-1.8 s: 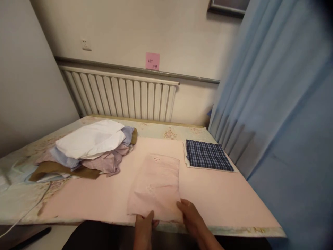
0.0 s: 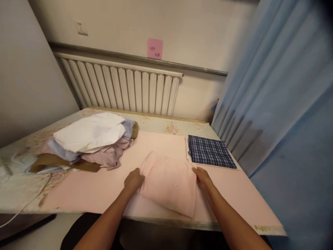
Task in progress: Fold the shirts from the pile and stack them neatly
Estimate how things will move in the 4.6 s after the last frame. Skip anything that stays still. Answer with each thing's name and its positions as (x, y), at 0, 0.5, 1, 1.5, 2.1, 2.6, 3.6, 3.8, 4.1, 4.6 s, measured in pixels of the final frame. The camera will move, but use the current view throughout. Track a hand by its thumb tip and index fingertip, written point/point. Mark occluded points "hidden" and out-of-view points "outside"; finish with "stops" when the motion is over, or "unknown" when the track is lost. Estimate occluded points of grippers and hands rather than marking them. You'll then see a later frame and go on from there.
folded pink shirt: (168, 184) (163, 184) (161, 184) (162, 185) (164, 181) (207, 146) (210, 148) stops
left hand: (142, 176)/(140, 175) (137, 184)/(133, 185) unknown
right hand: (192, 169)/(192, 170) (188, 185)/(189, 187) (187, 192)/(187, 190) (188, 188)/(187, 186) (192, 177)/(188, 169) (229, 145)/(226, 141) (230, 153)/(229, 149) (230, 151)/(230, 146) (218, 140)/(217, 135) (208, 145)/(206, 140)

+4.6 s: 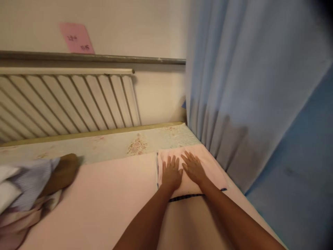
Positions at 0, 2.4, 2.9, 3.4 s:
right hand: (184, 164)/(181, 156) outside outside outside

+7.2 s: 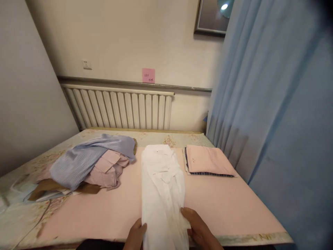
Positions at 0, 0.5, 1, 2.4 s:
white short-sleeved shirt: (163, 194) (164, 197) (166, 199) (165, 202)
left hand: (150, 223)/(150, 220) (143, 225)/(144, 221) (140, 228)/(141, 226) (140, 239)/(140, 238)
right hand: (181, 208)/(179, 217) (202, 220)/(199, 216) (207, 237)/(203, 238) (204, 225)/(203, 233)

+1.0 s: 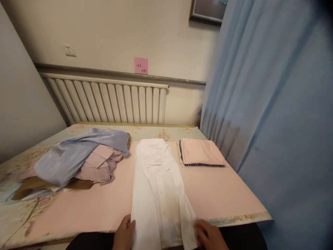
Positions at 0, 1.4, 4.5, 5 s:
left hand: (135, 219)/(136, 217) (134, 230)/(135, 229) unknown
right hand: (199, 222)/(195, 223) (196, 212)/(195, 218) (178, 168)/(178, 166) (177, 168)/(176, 165)

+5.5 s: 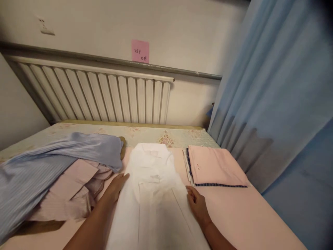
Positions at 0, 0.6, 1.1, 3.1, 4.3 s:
white short-sleeved shirt: (155, 205) (153, 218) (152, 218) (154, 215) (152, 216)
left hand: (131, 178)/(131, 179) (125, 217)/(126, 208) (124, 212)/(126, 206) unknown

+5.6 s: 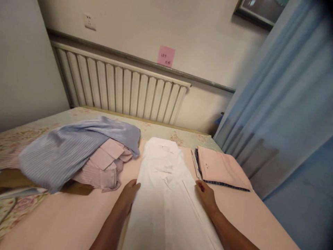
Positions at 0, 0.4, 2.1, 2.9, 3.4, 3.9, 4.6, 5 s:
white short-sleeved shirt: (166, 198) (163, 198) (178, 212) (181, 221) (185, 223) (183, 216) (187, 216) (182, 213)
left hand: (143, 185)/(144, 183) (143, 185)/(144, 182) (138, 231)/(143, 229) outside outside outside outside outside
right hand: (198, 185)/(196, 182) (175, 187)/(166, 177) unknown

